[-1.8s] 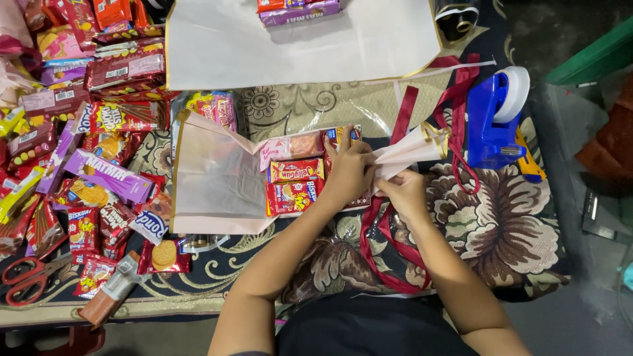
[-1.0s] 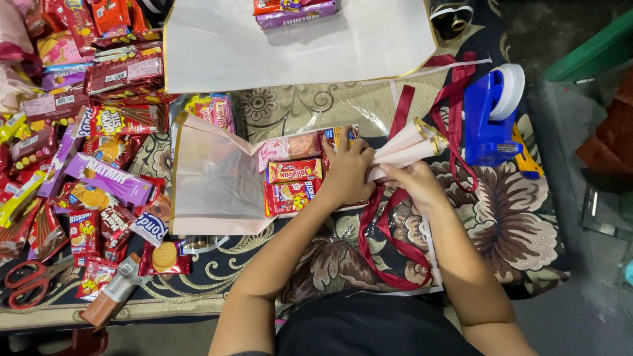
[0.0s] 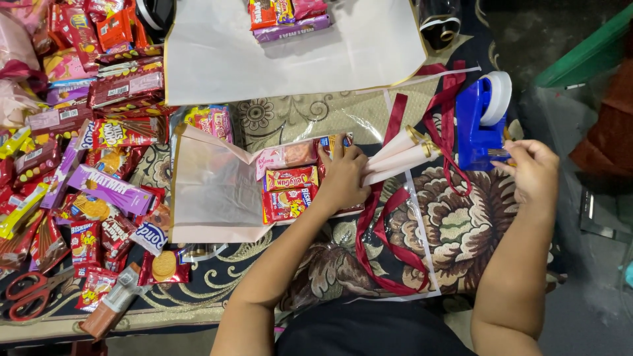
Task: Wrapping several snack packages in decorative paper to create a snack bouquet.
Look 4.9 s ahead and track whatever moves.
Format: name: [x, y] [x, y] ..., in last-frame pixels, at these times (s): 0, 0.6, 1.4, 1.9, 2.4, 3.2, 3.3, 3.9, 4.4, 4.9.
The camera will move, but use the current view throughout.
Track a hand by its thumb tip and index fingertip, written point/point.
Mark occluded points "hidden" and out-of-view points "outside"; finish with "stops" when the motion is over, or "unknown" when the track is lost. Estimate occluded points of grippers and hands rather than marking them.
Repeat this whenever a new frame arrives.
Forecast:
strip of clear tape: [502, 147] [500, 163] [390, 200] [366, 193] [363, 192] hidden hidden hidden hidden hidden
right hand: [507, 142]/[508, 147] [506, 176]/[505, 172] [394, 200]/[392, 204] [370, 194]/[370, 196] [363, 196]/[370, 195] [369, 194]/[376, 189] [371, 195]/[386, 190] [384, 178]/[385, 178] [390, 177]/[390, 184] [388, 178]/[388, 174]

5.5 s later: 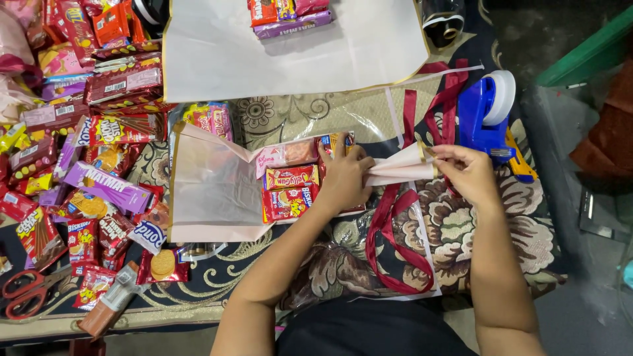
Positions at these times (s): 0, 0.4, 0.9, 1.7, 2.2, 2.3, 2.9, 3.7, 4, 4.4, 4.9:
right hand: [437, 164]/[434, 151] [434, 173]/[435, 161] [429, 168]/[427, 154] [400, 172]/[396, 158] [400, 169]/[408, 156] [403, 166]/[412, 155] [418, 161]/[411, 150] [430, 150]/[420, 144] [431, 152]/[430, 148] [424, 151]/[426, 138] [434, 145]/[429, 136]

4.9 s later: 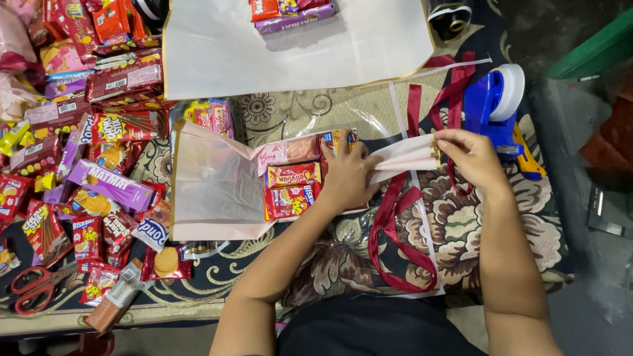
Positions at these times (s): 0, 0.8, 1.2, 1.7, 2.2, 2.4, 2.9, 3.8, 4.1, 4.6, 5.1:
left hand: [378, 185]/[378, 163] [372, 185]/[372, 163] [369, 181]/[368, 167] [367, 181]/[367, 169] [368, 180]/[368, 170] [367, 180]/[366, 169] [370, 177]/[365, 162] [369, 177]/[364, 168] stops
right hand: [439, 143]/[434, 133] [433, 163]/[433, 156] [430, 173]/[432, 164] [456, 157]/[440, 137] [381, 168]/[379, 170] [382, 180]/[375, 146] [379, 170]/[378, 167] [379, 174]/[374, 169] [388, 179]/[390, 161] [401, 182]/[406, 183] [411, 180]/[419, 161]

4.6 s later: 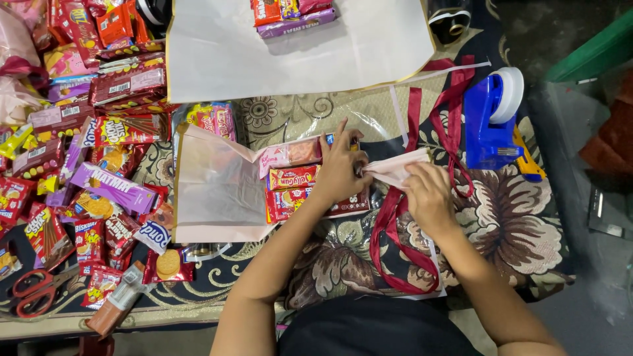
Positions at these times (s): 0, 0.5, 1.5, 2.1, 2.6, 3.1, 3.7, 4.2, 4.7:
strip of clear tape: hidden hidden hidden [512, 151] [499, 169] [466, 186] [363, 177] [366, 170] [368, 169]
right hand: [400, 184]/[406, 185] [410, 182]/[418, 163] [508, 138]/[517, 136] [521, 147]/[523, 156] [502, 183]/[503, 174] [471, 185]/[468, 186] [366, 183]/[363, 180] [367, 178]/[369, 165] [367, 177]/[369, 164]

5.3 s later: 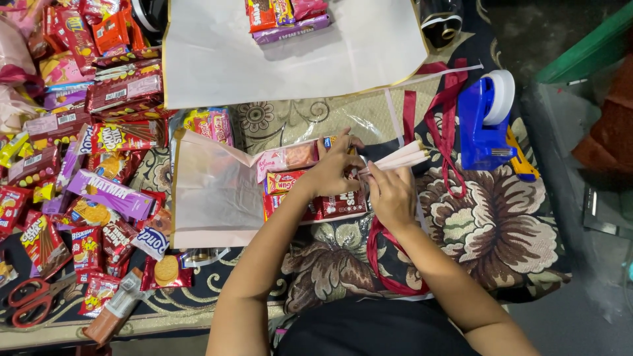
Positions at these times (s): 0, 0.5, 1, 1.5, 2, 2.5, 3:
left hand: [358, 185]/[365, 174] [365, 186]/[364, 174] [355, 192]/[364, 175] [363, 180]/[366, 174] [361, 173]/[362, 173] stops
right hand: [369, 175]/[367, 164] [368, 172]/[369, 166] [366, 178]/[371, 169] [367, 175]/[372, 161] [372, 181]/[366, 154] [368, 180]/[368, 173] [367, 179]/[368, 180]

